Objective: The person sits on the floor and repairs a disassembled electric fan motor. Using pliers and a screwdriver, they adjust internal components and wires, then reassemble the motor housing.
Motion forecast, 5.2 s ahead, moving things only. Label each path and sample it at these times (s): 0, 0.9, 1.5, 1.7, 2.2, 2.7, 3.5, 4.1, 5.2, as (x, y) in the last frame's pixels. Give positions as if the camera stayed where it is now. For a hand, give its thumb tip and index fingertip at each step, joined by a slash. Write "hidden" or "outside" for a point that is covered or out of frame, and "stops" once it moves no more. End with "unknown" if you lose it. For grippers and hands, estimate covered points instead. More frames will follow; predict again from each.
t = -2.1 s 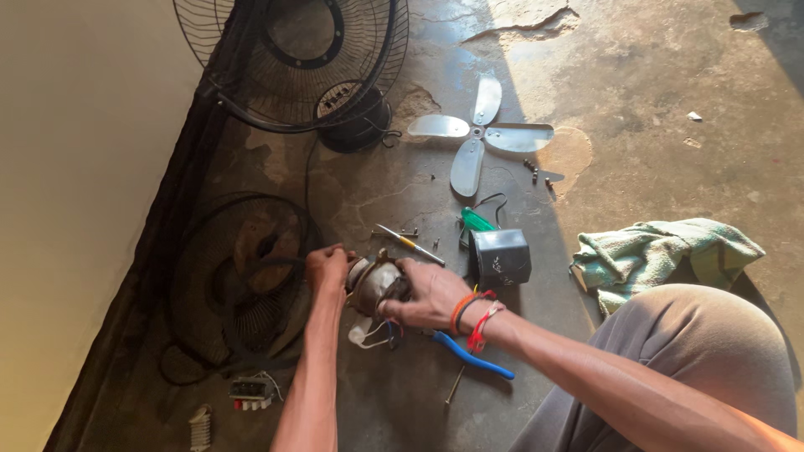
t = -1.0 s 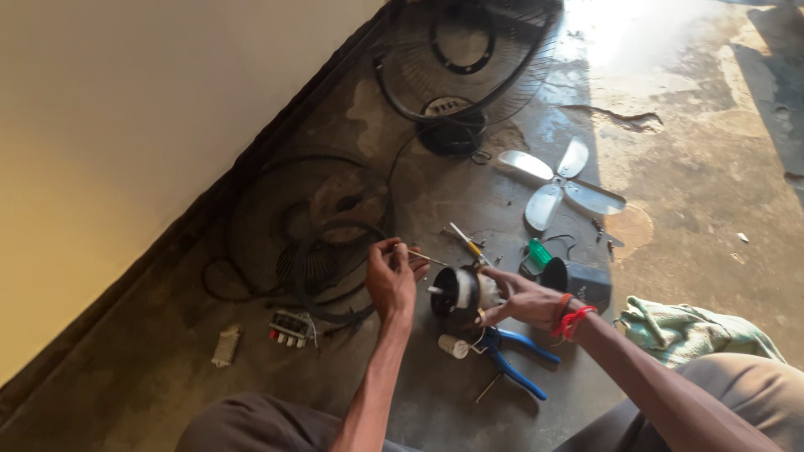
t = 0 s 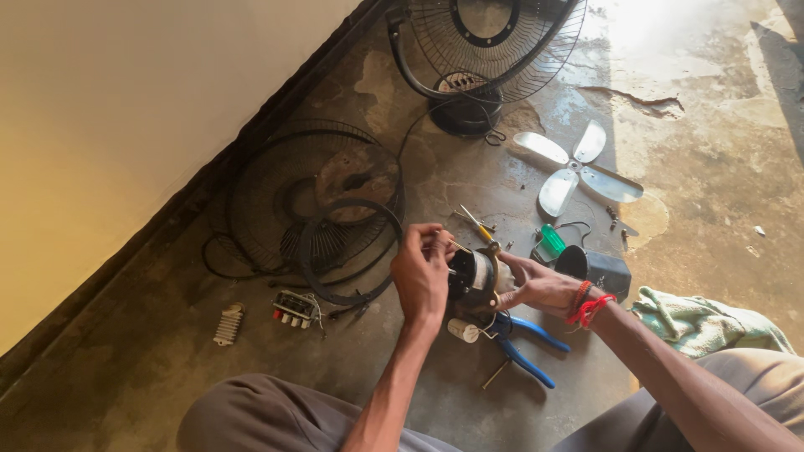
fan motor with wires and capacitor: (474, 279) (476, 254) (473, 257) (469, 259) (474, 255) stops
left hand: (444, 231)/(442, 227) (488, 243)/(443, 234) (485, 256)/(442, 225) stops
right hand: (498, 305)/(496, 253) (468, 274)/(503, 224) (512, 287)/(511, 284) (517, 287)/(513, 288) (501, 242)/(498, 232) (500, 241)/(499, 233) (502, 242)/(500, 232) (508, 242)/(505, 237) (505, 286)/(505, 276)

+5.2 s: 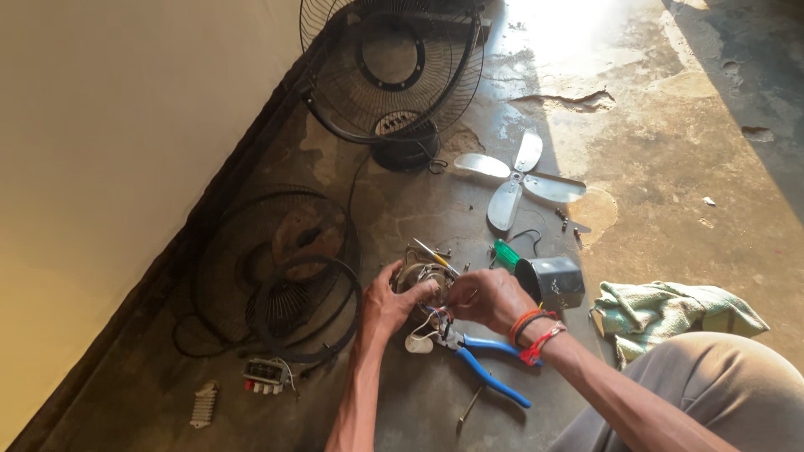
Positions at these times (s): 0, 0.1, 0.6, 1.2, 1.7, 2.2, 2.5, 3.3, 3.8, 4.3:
right hand: (454, 313)/(453, 302) (452, 312)/(449, 302) (440, 272)/(433, 260) (438, 268)/(436, 258) (436, 270)/(431, 261) (450, 273)/(435, 255) (458, 270)/(444, 273) (460, 275)/(436, 263) (460, 264)/(445, 259) (454, 271)/(447, 262)

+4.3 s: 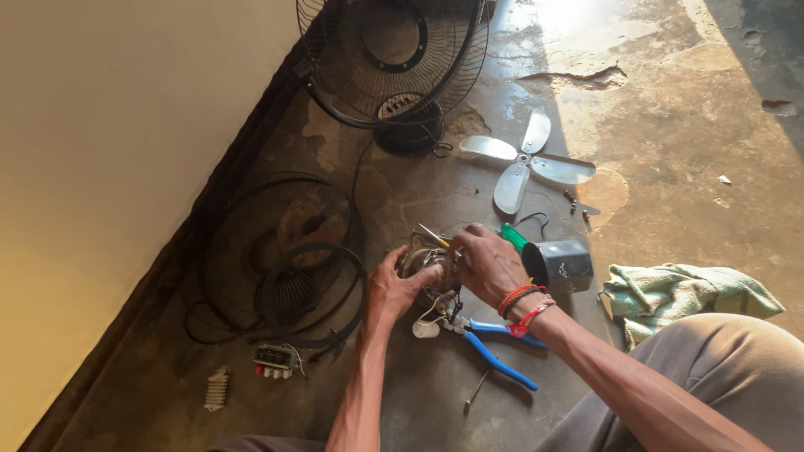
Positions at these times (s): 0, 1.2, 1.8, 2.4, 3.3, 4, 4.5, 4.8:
blue-handled pliers: (487, 342) (487, 342) (487, 342) (487, 342) (487, 342) (477, 324) (514, 303) (506, 271)
right hand: (458, 259)/(452, 249) (436, 259)/(437, 240) (432, 253)/(441, 243) (434, 259)/(440, 244) (441, 263)/(438, 244) (479, 343)/(494, 311) (538, 330)/(540, 326) (521, 296)/(505, 281)

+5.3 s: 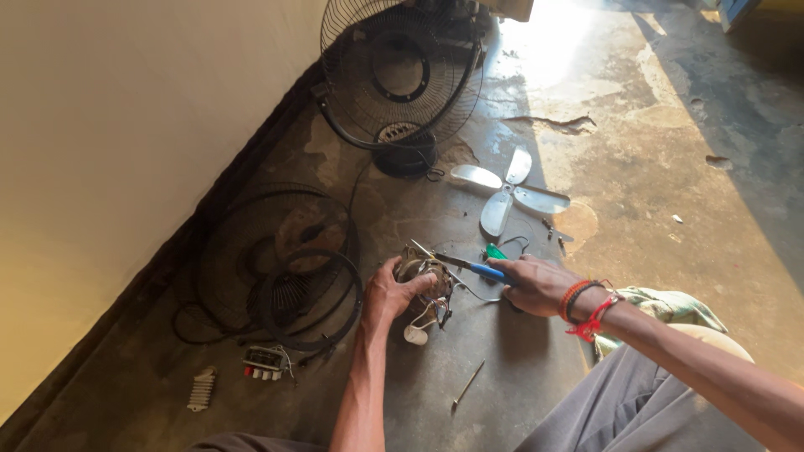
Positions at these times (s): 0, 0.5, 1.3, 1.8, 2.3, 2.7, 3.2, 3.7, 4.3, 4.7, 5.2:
blue-handled pliers: (486, 270) (478, 263) (476, 258) (479, 285) (469, 282) (478, 281) (492, 307) (490, 335) stops
right hand: (507, 290)/(488, 256) (512, 280)/(492, 238) (506, 268)/(489, 233) (483, 289)/(490, 295) (492, 288)/(495, 279) (491, 289)/(499, 295) (517, 321)/(518, 305) (493, 323)/(492, 306) (436, 252)/(434, 250) (442, 253)/(446, 245) (441, 261)/(444, 250)

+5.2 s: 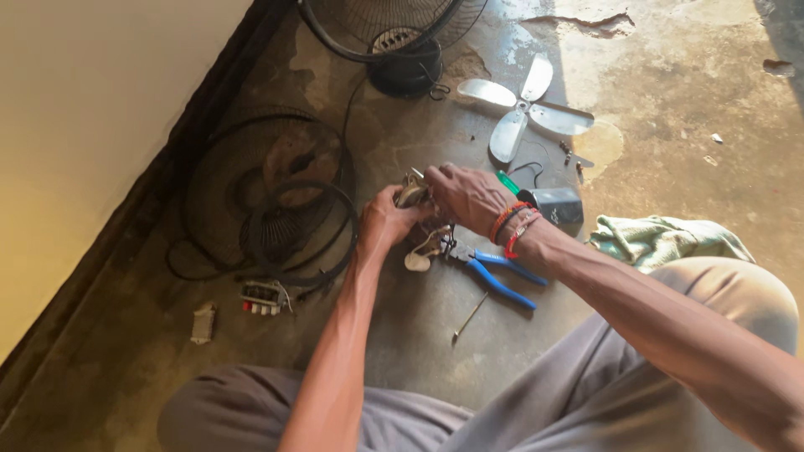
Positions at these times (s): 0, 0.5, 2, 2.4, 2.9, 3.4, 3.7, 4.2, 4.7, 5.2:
fan motor with wires and capacitor: (420, 205) (418, 204) (421, 215) (420, 214) (422, 215) (424, 217) stops
blue-handled pliers: (490, 272) (490, 272) (473, 263) (520, 222) (464, 195) (464, 203) (462, 201) (482, 198) (466, 199) (475, 211)
right hand: (435, 196)/(439, 184) (430, 190)/(437, 180) (490, 299)/(490, 260) (538, 248)/(550, 256) (495, 212)/(501, 187) (486, 205)/(495, 201) (487, 213)/(509, 222) (481, 210)/(483, 217) (496, 212)/(501, 209) (481, 221)/(493, 233)

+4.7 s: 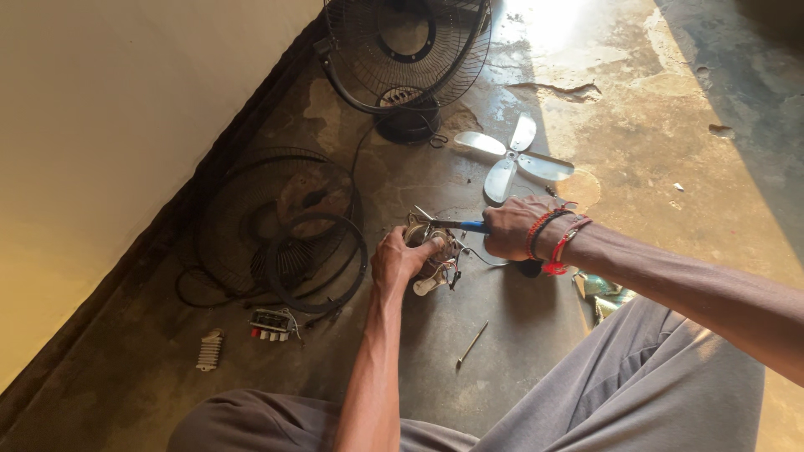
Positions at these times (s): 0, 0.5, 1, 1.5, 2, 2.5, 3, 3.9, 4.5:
blue-handled pliers: (472, 226) (481, 237) (469, 227) (478, 232) (485, 236) (477, 229) (475, 228) (467, 213) (473, 220)
right hand: (500, 239)/(503, 236) (488, 246)/(497, 258) (494, 235)/(500, 240) (494, 243)/(507, 249) (492, 242)/(501, 253) (479, 234)/(482, 252) (474, 235)/(478, 249) (488, 209)/(479, 184) (499, 231)/(508, 232)

